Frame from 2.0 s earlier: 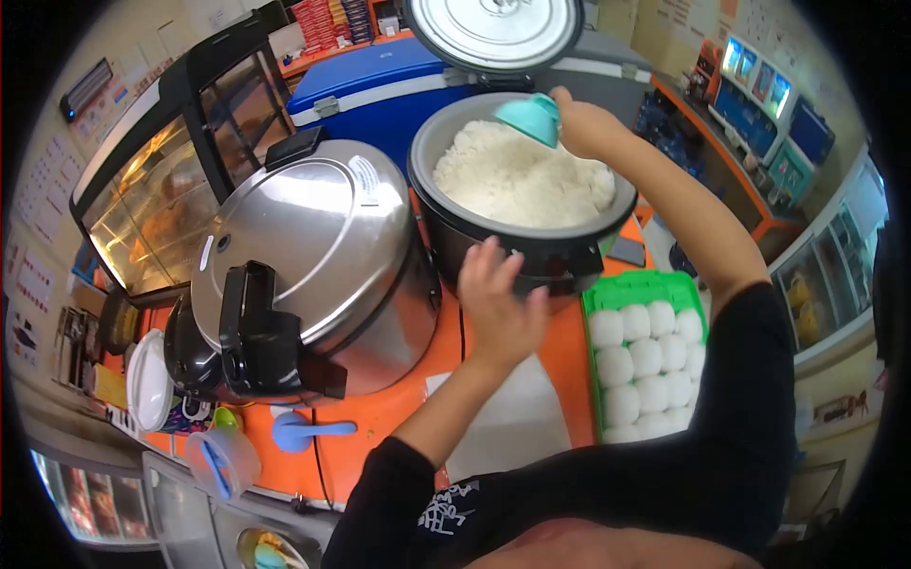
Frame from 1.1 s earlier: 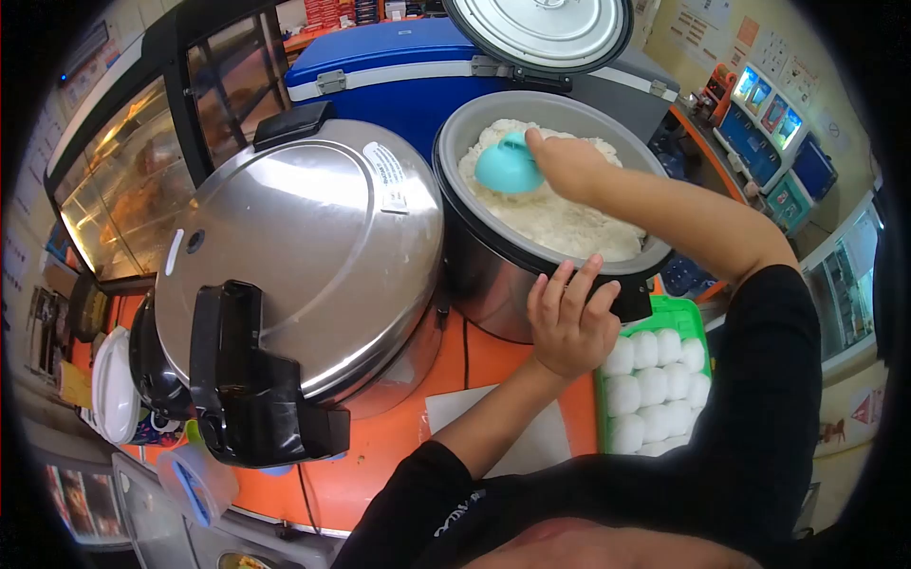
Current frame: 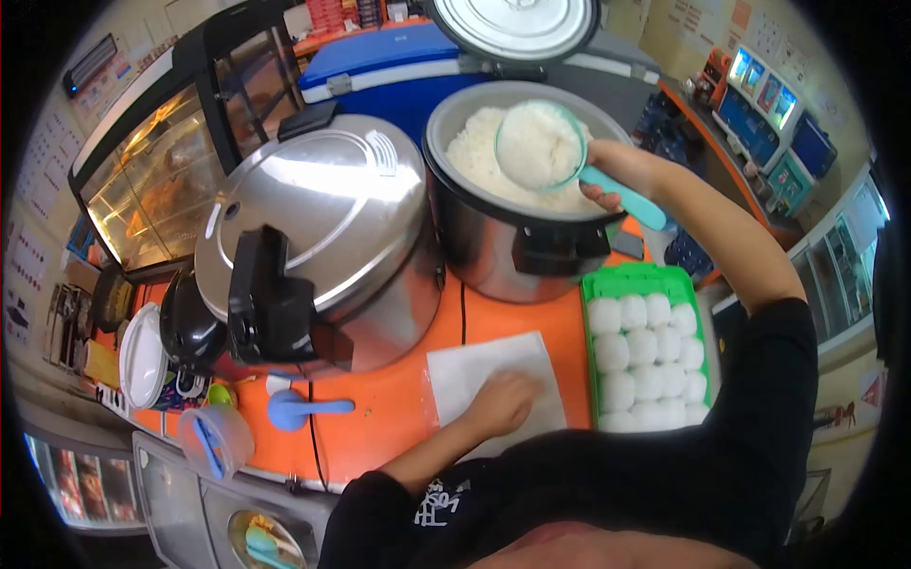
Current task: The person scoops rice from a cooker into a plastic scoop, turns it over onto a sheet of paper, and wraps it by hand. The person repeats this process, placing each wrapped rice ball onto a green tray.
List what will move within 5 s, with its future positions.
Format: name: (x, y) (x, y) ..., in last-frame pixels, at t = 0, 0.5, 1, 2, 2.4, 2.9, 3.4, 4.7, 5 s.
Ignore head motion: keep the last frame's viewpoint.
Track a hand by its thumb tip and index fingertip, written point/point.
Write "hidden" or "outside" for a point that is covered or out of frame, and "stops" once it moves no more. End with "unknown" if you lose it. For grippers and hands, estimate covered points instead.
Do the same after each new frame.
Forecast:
teal plastic rice scoop: (552, 151) (507, 378) (490, 382) (556, 333) stops
white wrapping paper sheet: (491, 387) (491, 387) (491, 387) (493, 405) (491, 398) (486, 398) (483, 389) (493, 404) (494, 407)
domed portion of white rice: (538, 145) (501, 393) (493, 403) (493, 403) (493, 403) (493, 403) hidden hidden hidden
left hand: (527, 397)/(536, 386) (511, 470)/(517, 452) (510, 469)/(516, 448) (499, 453)/(495, 445) (450, 432)/(450, 426) (444, 425)/(440, 436) (443, 382)/(436, 378) (465, 394)/(464, 383) (471, 419)/(471, 410)
right hand: (577, 162)/(569, 177) (530, 393)/(519, 371) (523, 401)/(512, 379) (527, 444)/(532, 439) (537, 397)/(540, 397) (525, 391)/(532, 387) (488, 369)/(472, 357) (518, 390)/(514, 377) (517, 417)/(513, 402)

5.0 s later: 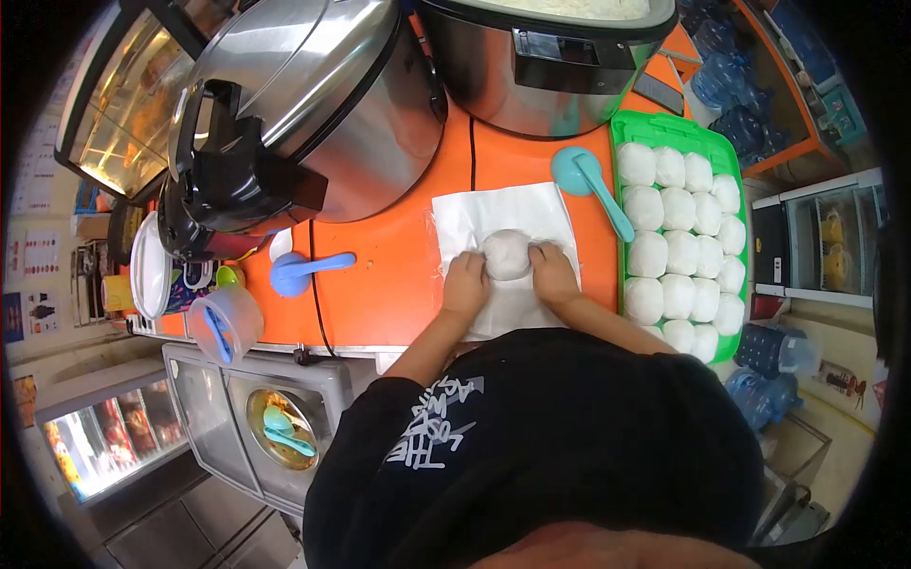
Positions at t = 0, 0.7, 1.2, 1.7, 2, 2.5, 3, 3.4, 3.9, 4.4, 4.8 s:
teal plastic rice scoop: (582, 176) (582, 176) (582, 176) (582, 176) (582, 176) (608, 67) (561, 9) outside (498, 1) (504, 0) (604, 51)
white wrapping paper sheet: (507, 255) (616, 295) (732, 358) (729, 349) (737, 355) hidden hidden hidden hidden hidden hidden
domed portion of white rice: hidden hidden hidden hidden hidden hidden hidden hidden (480, 3) outside (584, 34)
left hand: (482, 268)/(482, 258) (583, 296)/(589, 276) (541, 320)/(552, 299) (540, 319)/(554, 295) (543, 326)/(562, 294) (503, 133)/(479, 94) (564, 47)/(561, 15) (567, 47)/(567, 19) (565, 49)/(565, 27) (571, 50)/(570, 23) (518, 321)/(528, 294)
right hand: (534, 269)/(530, 252) (614, 274)/(584, 260) (731, 336)/(737, 334) (728, 332)/(735, 334) (670, 244)/(691, 221) (665, 75)/(654, 12) outside outside outside outside (634, 80)/(619, 97)

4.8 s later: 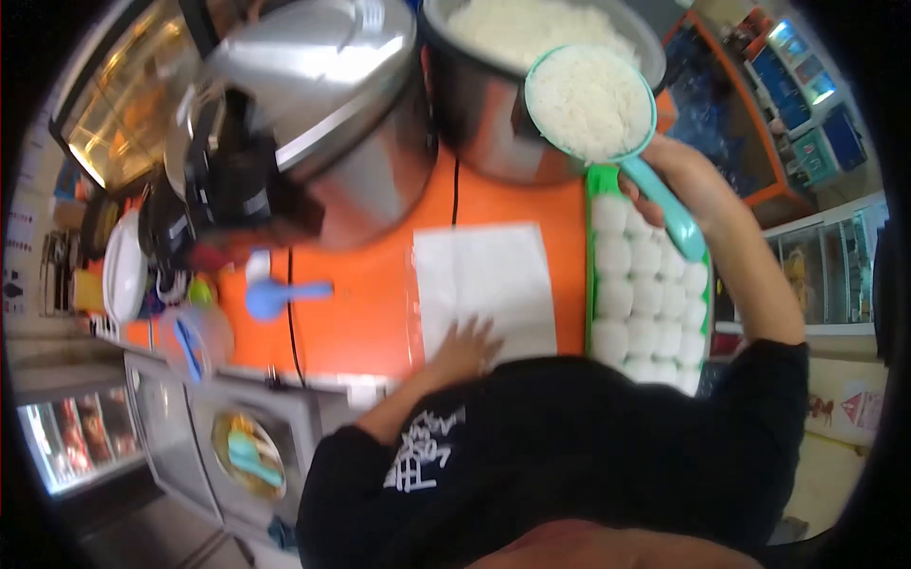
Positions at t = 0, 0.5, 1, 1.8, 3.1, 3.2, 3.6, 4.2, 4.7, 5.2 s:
teal plastic rice scoop: (598, 114) (484, 281) (544, 222) (558, 216) stops
domed portion of white rice: (589, 102) (525, 220) (488, 284) (488, 284) (488, 284) hidden hidden hidden hidden hidden
left hand: (490, 359)/(500, 333) (490, 366)/(498, 342) (473, 367)/(478, 346) (484, 351)/(482, 338) (448, 278)/(439, 276) (454, 260)/(445, 254) (489, 319)/(497, 294) (477, 305)/(474, 290) (468, 273)/(468, 259) (474, 275)/(479, 259)
right hand: (627, 148)/(612, 162) (515, 305)/(490, 284) (568, 244)/(559, 213) (518, 347)/(524, 343) (503, 262)/(499, 240) (483, 254)/(474, 233) (495, 267)/(480, 265) (505, 304)/(498, 277) (528, 274)/(525, 263) (510, 296)/(517, 284)

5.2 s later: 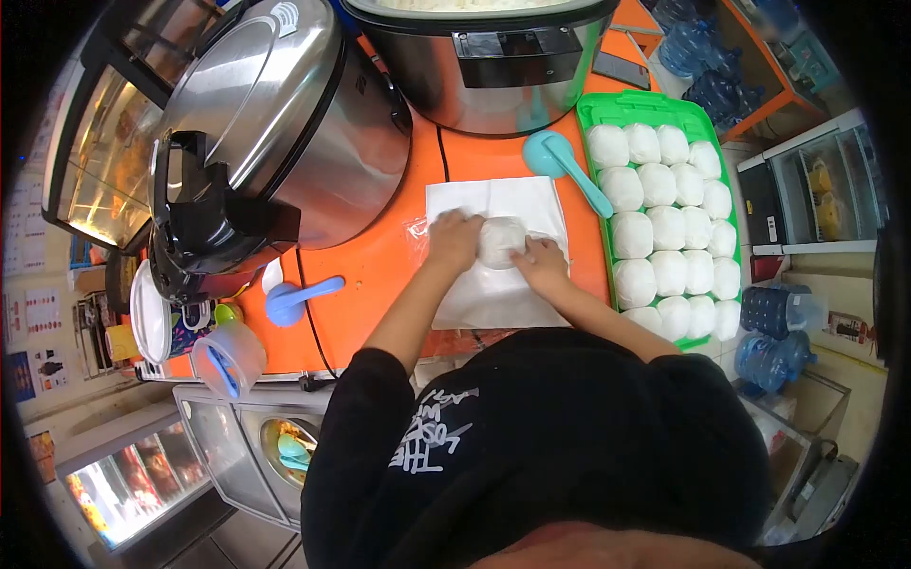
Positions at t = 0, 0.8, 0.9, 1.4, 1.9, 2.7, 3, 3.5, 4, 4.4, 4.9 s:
teal plastic rice scoop: (555, 159) (555, 159) (555, 159) (552, 156) outside outside outside (457, 11) outside (526, 223) (487, 239)
white wrapping paper sheet: (501, 242) (624, 288) (659, 285) (671, 278) stops
domed portion of white rice: hidden hidden hidden hidden hidden hidden hidden (442, 17) outside (507, 224) (487, 245)
left hand: (476, 238)/(478, 221) (592, 298)/(593, 280) (587, 299)/(589, 281) (541, 289)/(544, 276) (451, 73)/(421, 46) (507, 34)/(511, 14) (513, 41)/(515, 22) (513, 36)/(518, 23) (511, 302)/(528, 289) (523, 328)/(528, 300) (507, 323)/(509, 308)
right hand: (517, 252)/(523, 238) (654, 255)/(620, 258) (684, 258)/(662, 252) (595, 193)/(602, 156) outside outside outside outside outside (542, 229)/(532, 205) (517, 254)/(494, 231)

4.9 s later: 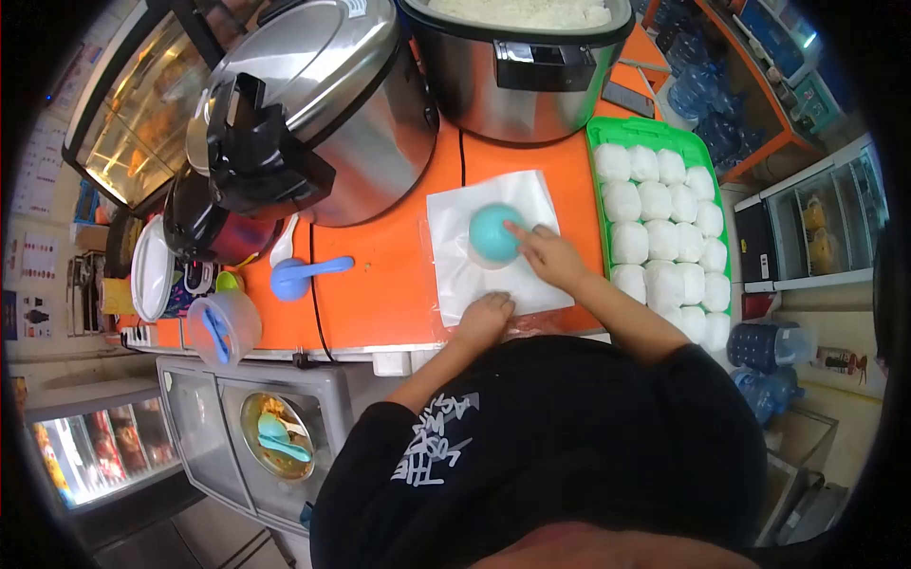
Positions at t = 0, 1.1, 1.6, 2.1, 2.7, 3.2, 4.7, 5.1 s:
teal plastic rice scoop: (497, 233) (574, 200) stops
left hand: (508, 315)/(511, 301) (489, 313)/(489, 298) (462, 295)/(459, 284) (468, 247)/(454, 227) (447, 264)/(445, 276) (446, 255)/(438, 254) (469, 259)/(465, 247) (467, 245)/(466, 237)
right hand: (525, 244)/(506, 219) (539, 293)/(545, 288) (546, 277)/(553, 272) (534, 224)/(543, 226) (535, 228)/(542, 229) (536, 228)/(541, 229) (530, 245)/(527, 231) (520, 239)/(516, 228)

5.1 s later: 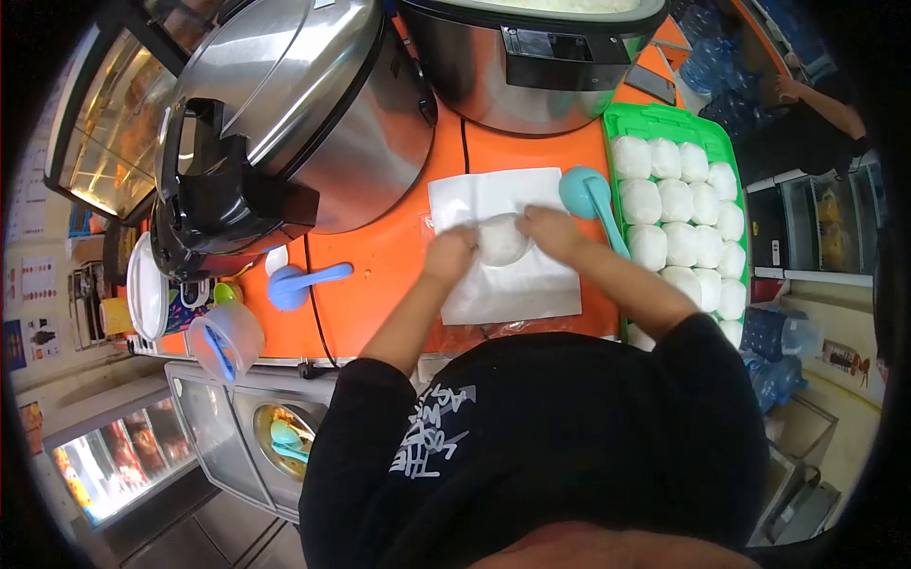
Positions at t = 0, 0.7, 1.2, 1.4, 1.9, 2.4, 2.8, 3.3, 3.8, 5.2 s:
teal plastic rice scoop: (589, 198) (589, 198) (589, 198) (589, 198) (571, 187) outside (496, 15) outside outside (516, 226)
white wrapping paper sheet: (501, 239) (514, 269) (727, 292) (710, 298) stops
domed portion of white rice: hidden hidden hidden hidden hidden hidden hidden hidden outside (513, 261)
left hand: (473, 249)/(472, 240) (495, 270)/(493, 254) (532, 303)/(546, 272) (527, 305)/(539, 272) (529, 266)/(529, 227) (567, 45)/(494, 1) (557, 46)/(540, 17) (555, 45)/(537, 20) (551, 43)/(541, 22) (517, 325)/(524, 302)
right hand: (530, 241)/(526, 229) (543, 239)/(518, 238) (734, 278)/(734, 272) (713, 287)/(725, 279) (589, 210)/(588, 170) outside (538, 1)/outside outside outside (545, 244)/(529, 216)

